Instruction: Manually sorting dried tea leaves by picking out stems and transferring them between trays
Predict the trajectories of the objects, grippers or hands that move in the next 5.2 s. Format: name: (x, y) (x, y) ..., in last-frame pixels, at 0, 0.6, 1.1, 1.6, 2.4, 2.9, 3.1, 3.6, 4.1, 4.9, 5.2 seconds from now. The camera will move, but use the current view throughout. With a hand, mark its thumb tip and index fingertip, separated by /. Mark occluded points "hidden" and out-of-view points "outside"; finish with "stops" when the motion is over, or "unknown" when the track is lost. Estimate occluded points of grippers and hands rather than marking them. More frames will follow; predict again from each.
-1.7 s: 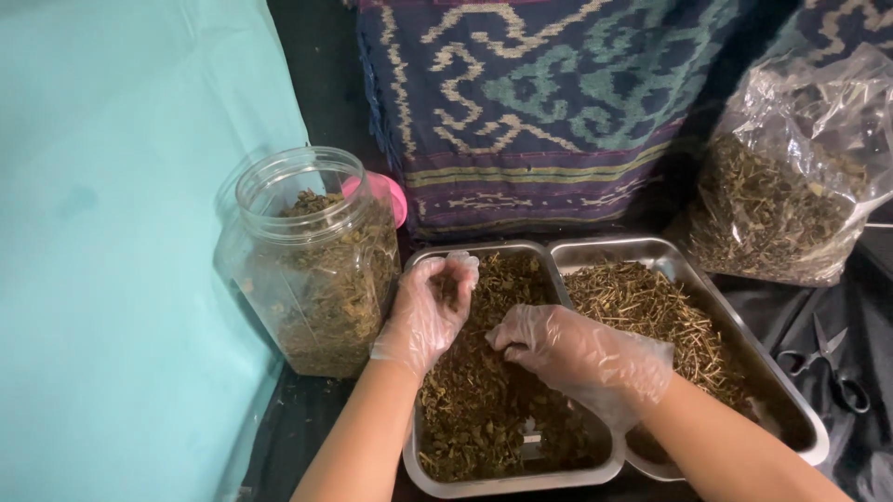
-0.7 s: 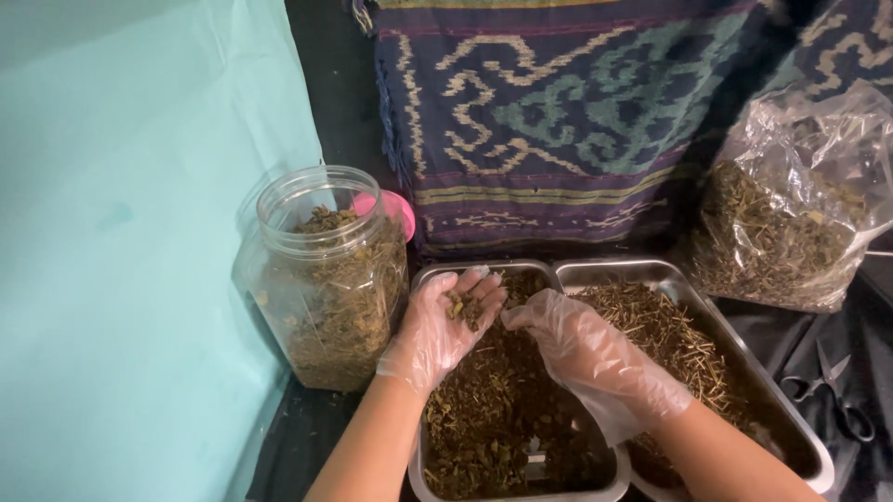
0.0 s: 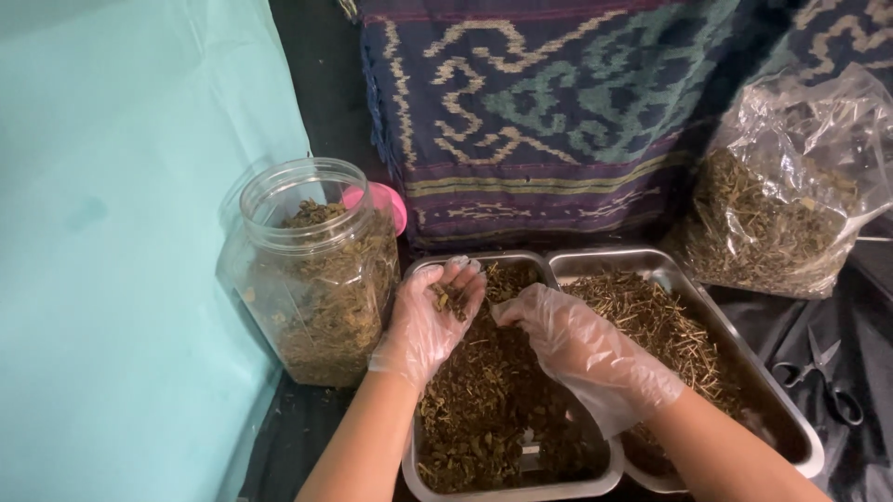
right hand: (528, 305)/(506, 297) (526, 320)/(509, 318) (542, 314)/(527, 313) (529, 311)/(515, 315) (515, 333)/(498, 331) (506, 311)/(489, 309) (486, 287)/(468, 289) (510, 330)/(505, 329) (512, 324)/(495, 308) (507, 344)/(498, 343) (500, 366)/(493, 352)

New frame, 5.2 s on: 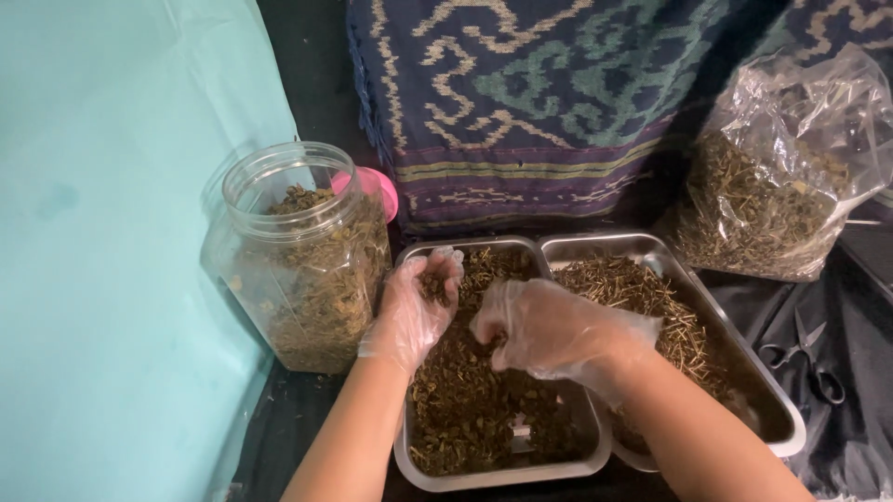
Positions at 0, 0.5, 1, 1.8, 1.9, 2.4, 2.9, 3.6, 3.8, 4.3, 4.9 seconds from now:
handful of dried tea leaves: (434, 287) (444, 290) (434, 287) (431, 286) (436, 289) (438, 288) (343, 144) hidden hidden hidden hidden
left hand: (427, 259)/(438, 256) (438, 259)/(452, 257) (434, 257)/(441, 254) (430, 257)/(438, 255) (433, 259)/(443, 257) (444, 258)/(451, 267) (353, 94)/(374, 150) (300, 119)/(330, 103) (291, 127)/(329, 84) (446, 192)/(476, 182) (457, 281)/(454, 276)
right hand: (487, 355)/(480, 341) (486, 274)/(480, 281) (486, 316)/(477, 309) (482, 278)/(500, 298) (479, 269)/(495, 295) (483, 270)/(464, 267) (474, 308)/(464, 308) (473, 314)/(461, 315) (472, 315)/(460, 315) (453, 415)/(418, 357) (493, 313)/(491, 310)

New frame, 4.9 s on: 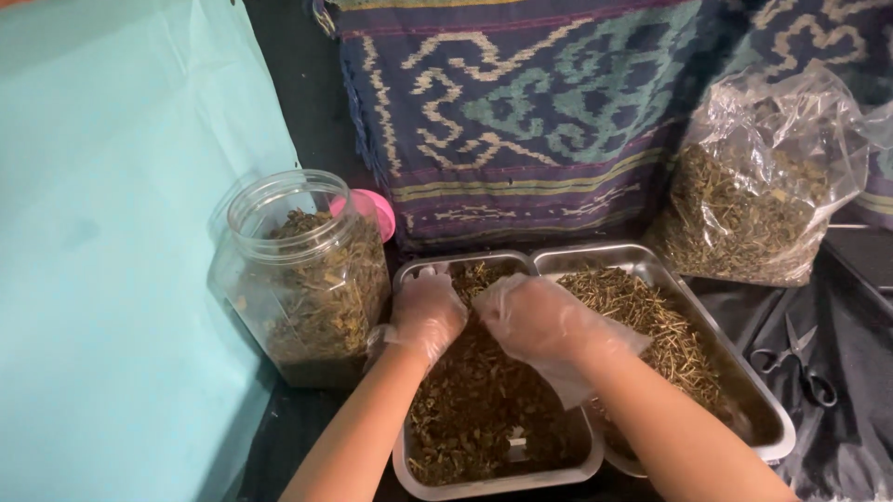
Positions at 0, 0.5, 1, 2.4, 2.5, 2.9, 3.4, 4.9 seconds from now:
left hand: (452, 296)/(450, 291) (464, 283)/(453, 278) (475, 326)/(462, 298) (445, 272)/(461, 271) (437, 269)/(460, 266) (427, 269)/(457, 266) (430, 274)/(459, 273) (427, 280)/(442, 271)
right hand: (485, 325)/(484, 322) (492, 330)/(474, 279) (522, 335)/(491, 288) (459, 373)/(431, 360) (459, 377)/(431, 364) (463, 382)/(435, 370) (462, 409)/(433, 395) (463, 299)/(458, 296)

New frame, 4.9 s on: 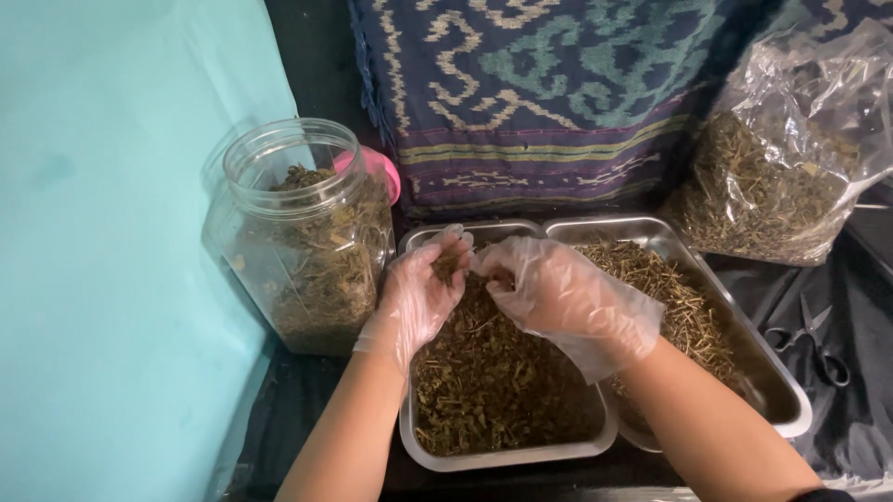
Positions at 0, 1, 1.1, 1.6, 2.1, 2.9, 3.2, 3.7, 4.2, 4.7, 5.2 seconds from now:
handful of dried tea leaves: (445, 265) (432, 262) (435, 265) (454, 280) (437, 269) (452, 283) (436, 269) (436, 266) (448, 274) (439, 270) (440, 274)
left hand: (438, 248)/(453, 239) (431, 235)/(442, 232) (429, 237)/(440, 234) (445, 244)/(465, 242) (428, 243)/(442, 240) (455, 245)/(467, 249) (433, 240)/(447, 237) (431, 240)/(445, 236) (444, 247)/(460, 249) stops
right hand: (482, 267)/(475, 265) (462, 326)/(458, 315) (468, 312)/(468, 306) (472, 277)/(451, 270) (453, 360)/(436, 347) (480, 287)/(455, 276) (472, 315)/(453, 301) (474, 298)/(473, 296) (474, 296)/(461, 287) (480, 297)/(467, 296) (463, 291)/(459, 296)

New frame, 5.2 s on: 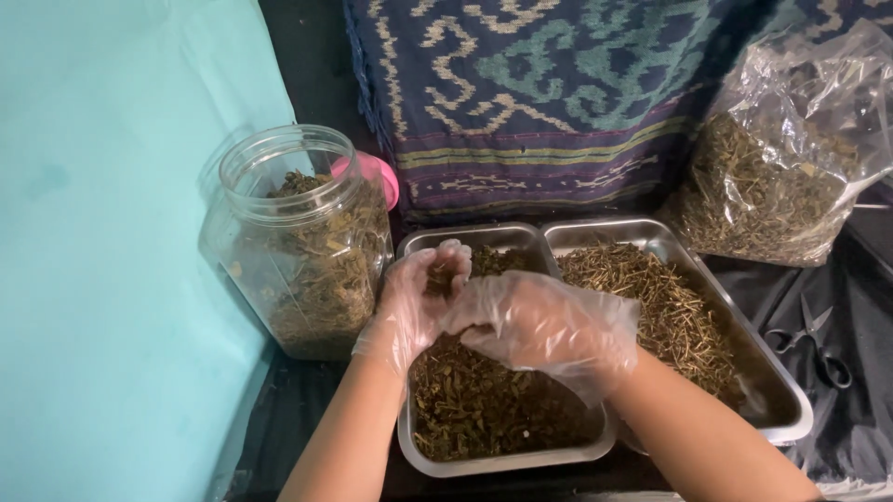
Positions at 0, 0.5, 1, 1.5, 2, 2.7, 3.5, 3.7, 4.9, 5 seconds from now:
handful of dried tea leaves: (440, 278) (439, 277) (447, 279) (442, 280) (438, 276) (437, 275) (461, 289) (429, 275) (445, 281) (456, 287)
left hand: (439, 251)/(453, 252) (433, 250)/(449, 247) (439, 248)/(454, 250) (436, 250)/(453, 248) (433, 250)/(445, 249) (432, 248)/(443, 249) (455, 255)/(471, 257) (430, 244)/(439, 242) (440, 249)/(457, 249) (449, 253)/(466, 256)
right hand: (462, 295)/(458, 299) (470, 322)/(466, 323) (473, 286)/(456, 284) (512, 380)/(480, 364) (491, 283)/(476, 281) (494, 299)/(487, 290) (471, 275)/(462, 267) (478, 301)/(457, 295) (490, 262)/(484, 267) (484, 267)/(475, 266)

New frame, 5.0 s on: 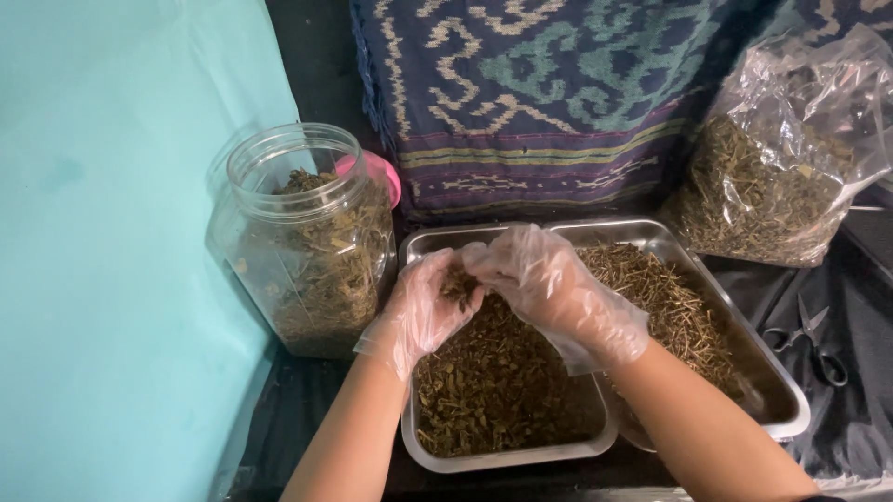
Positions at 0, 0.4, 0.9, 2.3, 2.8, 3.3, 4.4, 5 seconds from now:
handful of dried tea leaves: (458, 284) (430, 274) (437, 276) (434, 278) (455, 281) (436, 275) (460, 284) (429, 270)
left hand: (451, 251)/(468, 254) (429, 245)/(436, 242) (434, 249)/(444, 246) (435, 251)/(443, 249) (450, 248)/(462, 254) (436, 250)/(438, 252) (451, 250)/(469, 255) (428, 243)/(437, 237)
right hand: (487, 264)/(478, 263) (480, 291)/(471, 293) (495, 260)/(475, 263) (484, 332)/(479, 328) (461, 290)/(450, 274) (497, 351)/(483, 339) (480, 270)/(465, 262) (479, 350)/(458, 348)

